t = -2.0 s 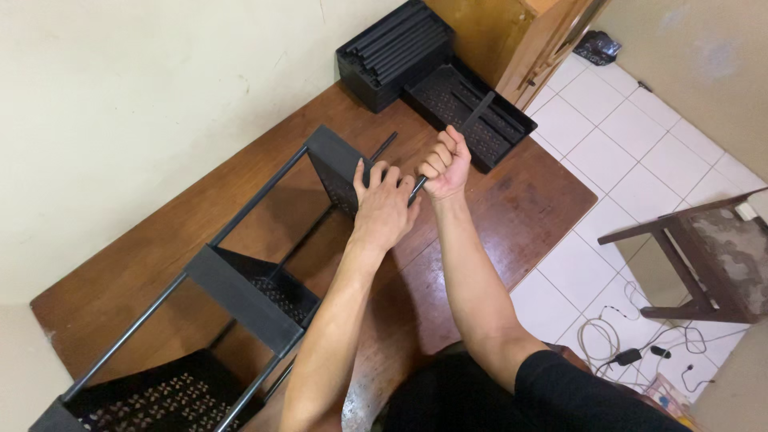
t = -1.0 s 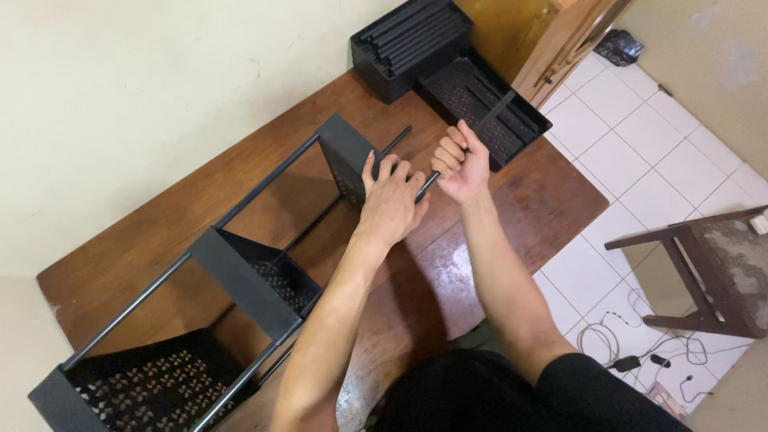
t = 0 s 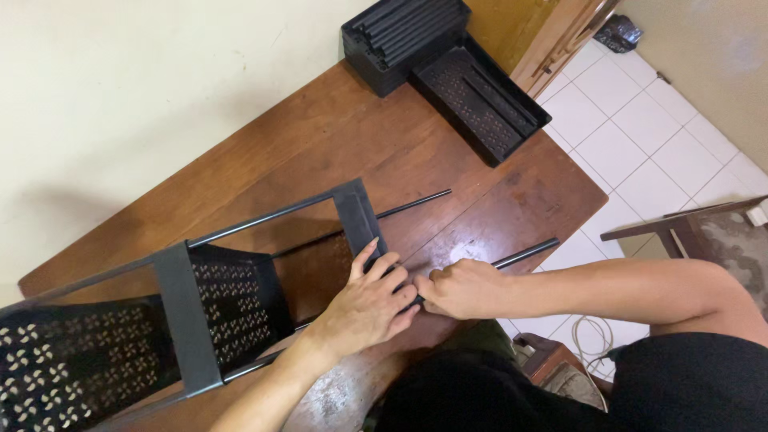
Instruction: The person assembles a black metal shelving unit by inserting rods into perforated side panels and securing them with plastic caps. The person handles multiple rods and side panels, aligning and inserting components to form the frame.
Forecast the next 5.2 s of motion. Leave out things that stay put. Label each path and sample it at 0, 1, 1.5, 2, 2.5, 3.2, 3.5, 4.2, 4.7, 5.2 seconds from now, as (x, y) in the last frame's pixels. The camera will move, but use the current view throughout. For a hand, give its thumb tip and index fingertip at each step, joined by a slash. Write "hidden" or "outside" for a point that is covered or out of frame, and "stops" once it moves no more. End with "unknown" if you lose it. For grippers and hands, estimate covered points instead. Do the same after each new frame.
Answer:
black three-tier shelving unit: (218, 312) (179, 327) (167, 332) (73, 355) (84, 350) (222, 258) (275, 222) (341, 208) (335, 223) (323, 220)
black metal rod: (486, 270) (437, 210) (430, 215) (365, 298) (347, 375) outside outside (123, 336) (137, 354) (139, 341)
black metal rod: (406, 206) (348, 184) (334, 189) (286, 266) (339, 324) outside outside (241, 416) (230, 423) (228, 429)
left hand: (415, 312)/(409, 294) (377, 269)/(359, 239) (368, 276)/(352, 253) (291, 328)/(270, 300) (260, 386)/(242, 362) (174, 401)/(195, 402) (160, 335)/(167, 340) (190, 284)/(175, 269) (206, 284)/(188, 296) (209, 295)/(203, 286)
right hand: (431, 306)/(438, 286) (396, 252)/(406, 236) (396, 259)/(398, 238) (332, 269)/(314, 260) (273, 248)/(232, 255) (324, 400)/(297, 350) (297, 406)/(290, 349) (225, 279)/(204, 238) (220, 302)/(218, 260) (201, 320)/(196, 261)

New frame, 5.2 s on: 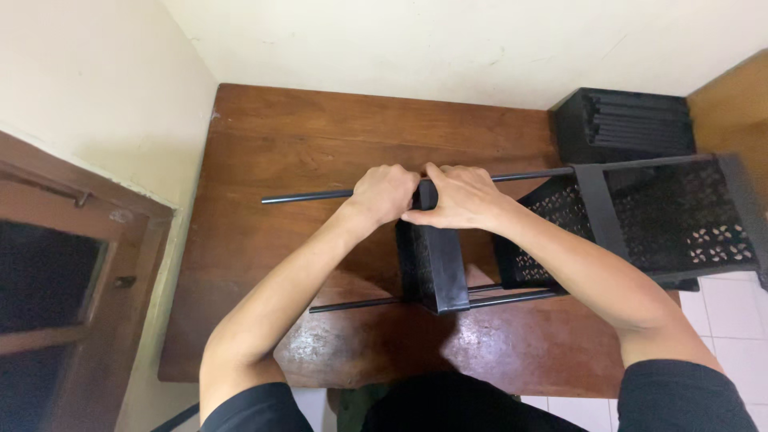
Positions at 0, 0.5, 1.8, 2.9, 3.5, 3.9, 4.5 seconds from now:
black three-tier shelving unit: (574, 228) (575, 228) (586, 239) (588, 241) (583, 236) (585, 223) (582, 221)
black metal rod: (340, 193) (342, 191) (342, 180) (346, 188) (348, 187) (350, 204) (349, 216)
black metal rod: (355, 305) (355, 305) (353, 324) (344, 328) (357, 319) (366, 313) (368, 316)
left hand: (408, 205)/(408, 195) (405, 182)/(396, 183) (346, 153)/(366, 183) (308, 164)/(329, 184) (417, 191)/(401, 183) (418, 206)/(394, 198) (408, 208)/(389, 208)
right hand: (409, 218)/(435, 177) (420, 210)/(438, 186) (427, 201)/(445, 186) (429, 204)/(441, 181) (429, 206)/(443, 182) (431, 217)/(447, 191) (429, 221)/(442, 194)

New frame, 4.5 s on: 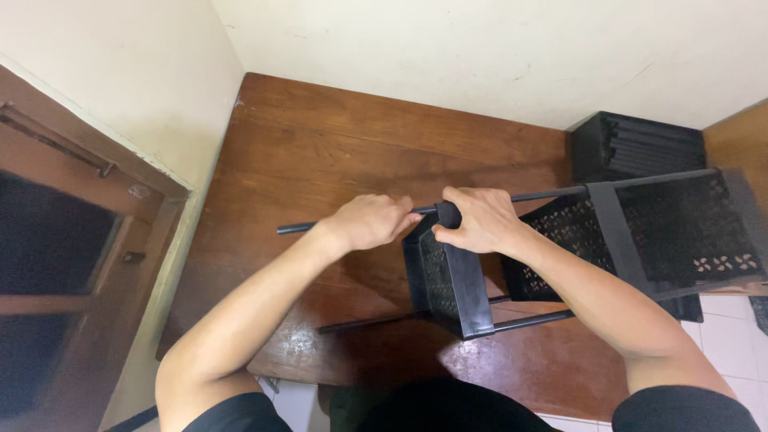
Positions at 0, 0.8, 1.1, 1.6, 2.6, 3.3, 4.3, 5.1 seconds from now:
black three-tier shelving unit: (590, 244) (518, 235) (488, 202) (443, 206) (433, 175) (391, 149) (379, 128) (410, 116)
black metal rod: (358, 220) (293, 298) (287, 348) outside (568, 364) (525, 258) (575, 263) (671, 233)
black metal rod: (368, 322) (362, 375) (381, 390) (435, 408) (547, 319) hidden (507, 203) (562, 181)
left hand: (417, 217)/(397, 214) (354, 256)/(361, 236) (329, 278)/(326, 283) (354, 322)/(355, 330) (513, 286)/(516, 249) (475, 210)/(473, 181) (460, 189)/(450, 159) (496, 174)/(480, 156)
right hand: (437, 231)/(452, 205) (533, 232)/(551, 191) (545, 232)/(555, 188) (473, 202)/(496, 154) (542, 221)/(524, 192) (476, 219)/(467, 228) (509, 220)/(516, 235) (658, 224)/(671, 213)

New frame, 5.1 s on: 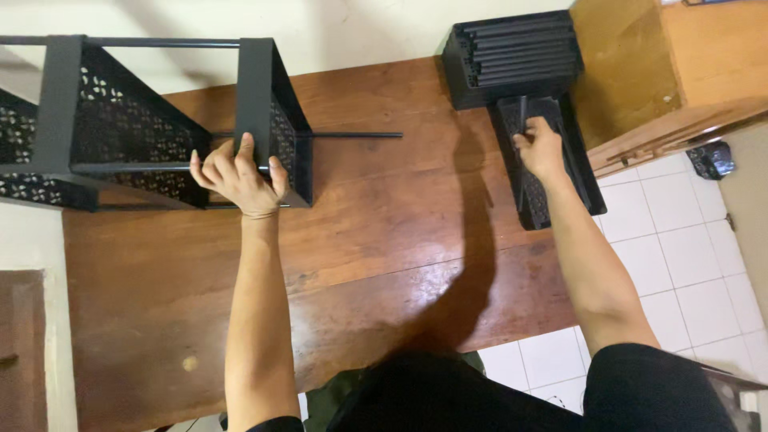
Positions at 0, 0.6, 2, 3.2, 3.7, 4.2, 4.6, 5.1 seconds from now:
black three-tier shelving unit: (102, 126) (139, 102) (113, 207) (130, 223) (133, 204) stops
black metal rod: (523, 144) (549, 173) (528, 173) stops
black metal rod: (356, 134) (376, 118) (351, 123) (370, 239) stops
left hand: (272, 153)/(248, 137) (273, 143)/(250, 130) (274, 303)/(234, 294) (303, 238)/(301, 196) (317, 209)/(318, 192) stops
right hand: (517, 136)/(526, 120) (543, 173)/(553, 156) (360, 161)/(348, 126) (349, 222)/(340, 234) (332, 201)/(337, 215) (340, 217)/(350, 222) (341, 223)/(354, 223) (341, 225)/(355, 226)

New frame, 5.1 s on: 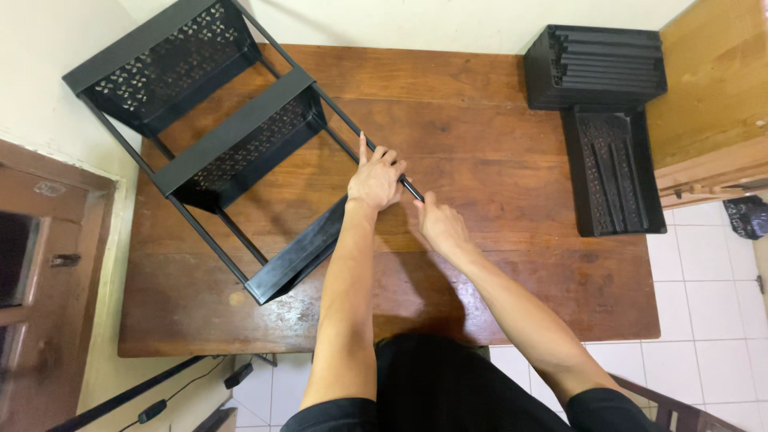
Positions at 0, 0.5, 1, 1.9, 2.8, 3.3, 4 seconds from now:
black metal rod: (439, 217) (448, 218) (438, 217) (440, 234) (436, 235) (430, 231) (435, 229)
left hand: (403, 180)/(400, 169) (398, 169)/(384, 137) (408, 173)/(384, 151) (411, 185)/(386, 161) stops
right hand: (417, 202)/(427, 207) (413, 186)/(418, 184) (406, 190)/(414, 189) (419, 192)/(423, 203) (409, 211)/(409, 222) (405, 196)/(407, 187) (411, 201)/(420, 201)

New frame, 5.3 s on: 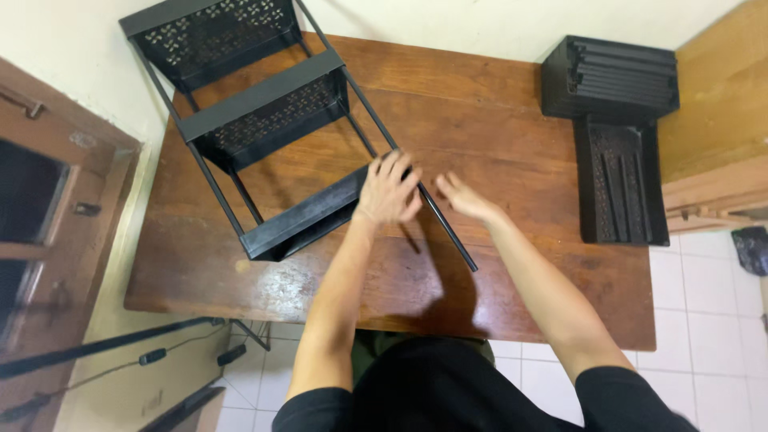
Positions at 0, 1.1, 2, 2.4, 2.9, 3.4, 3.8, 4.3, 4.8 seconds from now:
black three-tier shelving unit: (266, 110) (346, 113) (425, 101) (429, 94) (428, 91) (430, 85) (433, 87) (434, 94) (432, 98)
black metal rod: (446, 226) (344, 288) (304, 231) (309, 229) (303, 224) (301, 216) (302, 215) (310, 206) (373, 162)
left hand: (416, 190)/(416, 167) (364, 261)/(361, 247) (364, 210)/(356, 216) (364, 213)/(355, 227) (354, 207)/(346, 213) (344, 199)/(344, 206) (344, 199)/(342, 192) (341, 167)/(320, 184) (346, 131)/(365, 130)
right hand: (439, 176)/(435, 184) (366, 217)/(375, 212) (364, 219)/(346, 187) (366, 215)/(348, 185) (362, 211)/(347, 182) (358, 206)/(347, 177) (357, 206)/(346, 178) (354, 205)/(341, 164) (404, 208)/(396, 202)

